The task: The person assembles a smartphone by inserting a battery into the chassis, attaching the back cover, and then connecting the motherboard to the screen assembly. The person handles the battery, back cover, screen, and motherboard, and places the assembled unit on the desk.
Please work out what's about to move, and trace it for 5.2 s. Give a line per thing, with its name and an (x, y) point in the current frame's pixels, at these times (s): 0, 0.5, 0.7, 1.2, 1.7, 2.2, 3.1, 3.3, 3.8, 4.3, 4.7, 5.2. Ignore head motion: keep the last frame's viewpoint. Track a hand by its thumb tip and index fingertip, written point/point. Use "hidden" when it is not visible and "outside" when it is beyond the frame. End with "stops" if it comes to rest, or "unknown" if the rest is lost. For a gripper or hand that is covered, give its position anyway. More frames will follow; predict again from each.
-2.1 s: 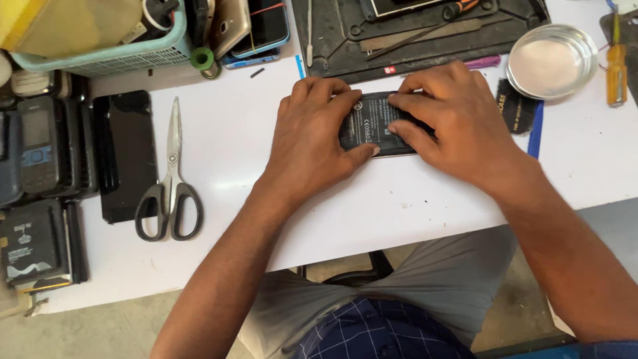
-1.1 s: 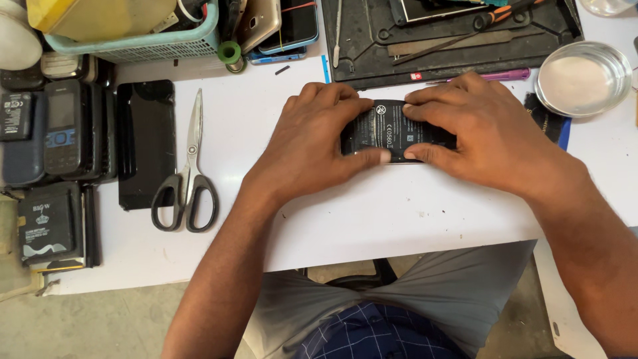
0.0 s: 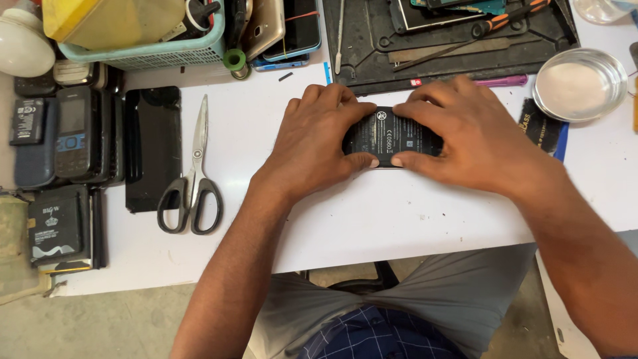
black ASUS smartphone: (397, 137) (401, 139) (405, 143) (490, 167) (521, 146) (495, 153) (544, 180) (544, 176) (526, 163) (539, 156) (554, 149) (596, 143)
black phone battery with white print: (387, 136) (388, 138) (393, 142) (484, 162) (506, 141) (484, 149) (530, 181) (537, 173) (513, 161) (523, 155) (542, 148) (578, 142)
left hand: (375, 172)/(370, 110) (373, 174)/(365, 113) (378, 179)/(372, 117) (475, 179)/(456, 154) (500, 173)/(500, 116) (470, 178)/(475, 116) (526, 211)/(530, 132) (523, 210)/(520, 135) (496, 206)/(493, 120) (503, 197)/(501, 110) (513, 189)/(520, 103) (550, 189)/(551, 99)
right hand: (399, 166)/(400, 110) (406, 169)/(410, 113) (436, 173)/(440, 121) (511, 200)/(508, 141) (524, 206)/(528, 138) (488, 250)/(502, 156) (550, 236)/(553, 157) (555, 215)/(553, 138) (536, 206)/(540, 117) (552, 205)/(554, 115) (548, 201)/(550, 110) (619, 196)/(616, 101)

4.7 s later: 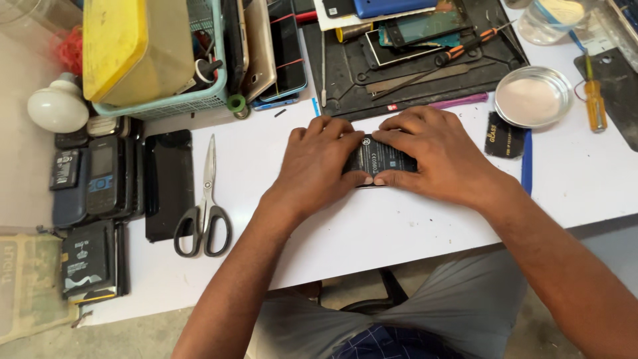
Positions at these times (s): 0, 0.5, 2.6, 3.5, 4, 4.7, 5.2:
black ASUS smartphone: (381, 159) (395, 153) (385, 132) (426, 136) (437, 145) (406, 159) (393, 174)
black phone battery with white print: (375, 159) (386, 154) (377, 131) (416, 134) (426, 143) (396, 159) (387, 179)
dark grey ASUS back cover: (616, 92) (616, 92) (616, 92) (616, 92) (618, 105) (626, 113) (505, 172)
blue LG back cover: (395, 6) (395, 6) outside outside stops
yellow-handled screwdriver: (594, 100) (594, 100) (594, 100) (578, 105) (577, 122) stops
left hand: (364, 182)/(361, 136) (376, 180)/(370, 133) (365, 159)/(368, 110) (404, 162)/(409, 107) (412, 171)/(416, 117) (382, 188)/(379, 136) (393, 209)/(357, 170)
right hand: (379, 186)/(378, 138) (406, 179)/(407, 131) outside (624, 72)/(630, 42) outside (624, 138)/outside (561, 196)/(583, 157)

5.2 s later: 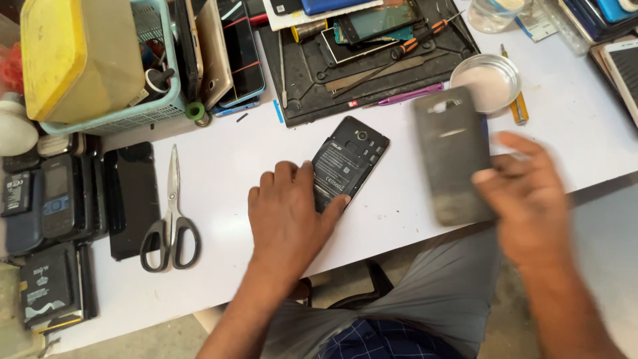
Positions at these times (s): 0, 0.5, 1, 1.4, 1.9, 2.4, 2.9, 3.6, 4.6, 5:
black ASUS smartphone: (341, 170) (331, 187) (346, 191) (341, 187) (351, 183) (360, 197) (356, 187) (366, 195) (335, 222) (349, 224)
black phone battery with white print: (336, 175) (332, 192) hidden hidden hidden hidden hidden hidden hidden hidden
dark grey ASUS back cover: (455, 157) (369, 179) (353, 189) (349, 186) (359, 182) (369, 195) (366, 188) (375, 194) (345, 226) (362, 226)
left hand: (344, 202)/(307, 169) (338, 216)/(326, 209) (322, 214)/(320, 202) (327, 211)/(314, 192) (317, 181)/(306, 150) (315, 214)/(317, 152) (317, 197)/(320, 150) (318, 206)/(328, 151) (317, 232)/(322, 217) (318, 238)/(323, 223)
right hand: (485, 176)/(501, 141) (382, 197)/(393, 163) (361, 213)/(375, 175) (349, 212)/(369, 171) (361, 230)/(373, 168) (369, 236)/(374, 177) (363, 229)/(365, 173) (371, 231)/(383, 170) (336, 230)/(345, 214) (371, 230)/(373, 211)

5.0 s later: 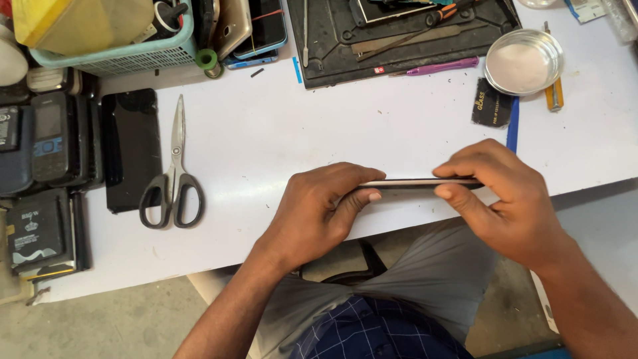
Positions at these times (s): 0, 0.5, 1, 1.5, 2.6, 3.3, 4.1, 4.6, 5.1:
black ASUS smartphone: (411, 183) (422, 185) (400, 200) (385, 202) (415, 160) (399, 151) (400, 165) (403, 174) (406, 187)
dark grey ASUS back cover: (411, 190) (422, 191) (400, 203) (385, 199) (419, 156) hidden hidden hidden (413, 184)
left hand: (379, 195)/(380, 180) (387, 196)/(390, 181) (366, 185)/(369, 179) (344, 160)/(352, 169) (395, 165)/(414, 152) (401, 157)/(416, 144) (420, 174)/(432, 163) (423, 187)/(437, 173) (406, 199)/(409, 173)
right hand: (434, 192)/(437, 173) (465, 192)/(468, 177) (471, 182)/(459, 163) (425, 221)/(430, 195) (421, 171)/(430, 153) (421, 150)/(431, 146) (439, 177)/(447, 161) (439, 192)/(451, 175) (429, 208)/(447, 183)

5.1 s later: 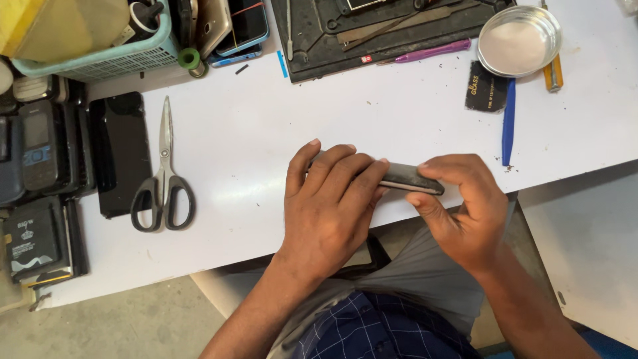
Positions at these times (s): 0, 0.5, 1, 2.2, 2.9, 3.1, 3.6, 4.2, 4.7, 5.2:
black ASUS smartphone: (384, 176) (364, 144) (386, 168) (380, 158) (409, 151) (434, 152) (431, 149) (423, 160) (452, 201) (434, 185)
dark grey ASUS back cover: (391, 173) (390, 173) (389, 173) (383, 163) (409, 153) (433, 155) (429, 152) (423, 161) (444, 202) (430, 185)
left hand: (385, 188)/(384, 161) (403, 196)/(362, 152) (362, 185)/(364, 164) (336, 186)/(332, 178) (353, 192)/(354, 178) (377, 207)/(374, 193) (385, 209)/(371, 189) (402, 225)/(364, 126) (433, 275)/(432, 208) (447, 226)/(425, 207)
right hand: (409, 196)/(427, 169) (372, 207)/(396, 180) (408, 163)/(412, 127) (439, 132)/(424, 113) (502, 113)/(466, 134) (524, 103)/(486, 137) (521, 79)/(489, 128) (490, 94)/(450, 112) (568, 117)/(469, 161) (491, 92)/(454, 157)

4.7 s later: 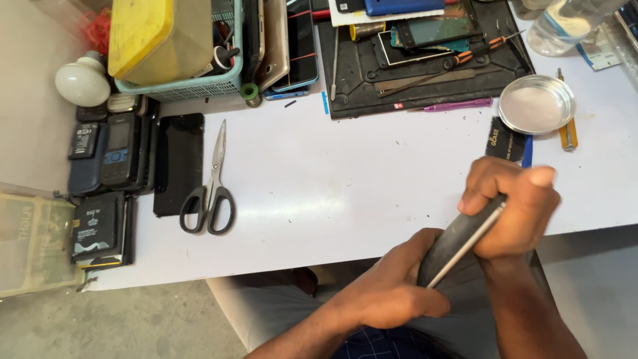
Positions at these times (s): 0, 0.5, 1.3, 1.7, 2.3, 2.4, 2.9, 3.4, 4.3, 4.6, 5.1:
black ASUS smartphone: (462, 242) (446, 226) outside outside (20, 11) (20, 11) (20, 11) (20, 11) (20, 11) (20, 11) hidden
dark grey ASUS back cover: (454, 241) (442, 225) hidden hidden hidden hidden hidden hidden hidden hidden hidden
blue LG back cover: (404, 6) (404, 6) (404, 6) (404, 6) (404, 6) (404, 6) (404, 6) outside (349, 127) (345, 124) (345, 124)
left hand: (440, 305)/(443, 247) (455, 262)/(437, 244) (84, 104)/(47, 96) (39, 66)/(8, 41) (69, 61)/(41, 45) (115, 68)/(89, 50) (325, 68)/(323, 54) (301, 60)/(299, 49) (294, 66)/(279, 40) stops
right hand: (553, 183)/(477, 209) (494, 158)/(464, 204) (447, 175)/(446, 185) (435, 180)/(440, 188) (435, 181)/(438, 187) (432, 181)/(437, 187) (416, 49)/(421, 27) (361, 2)/outside (345, 147)/(332, 97) (365, 14)/outside (414, 16)/outside

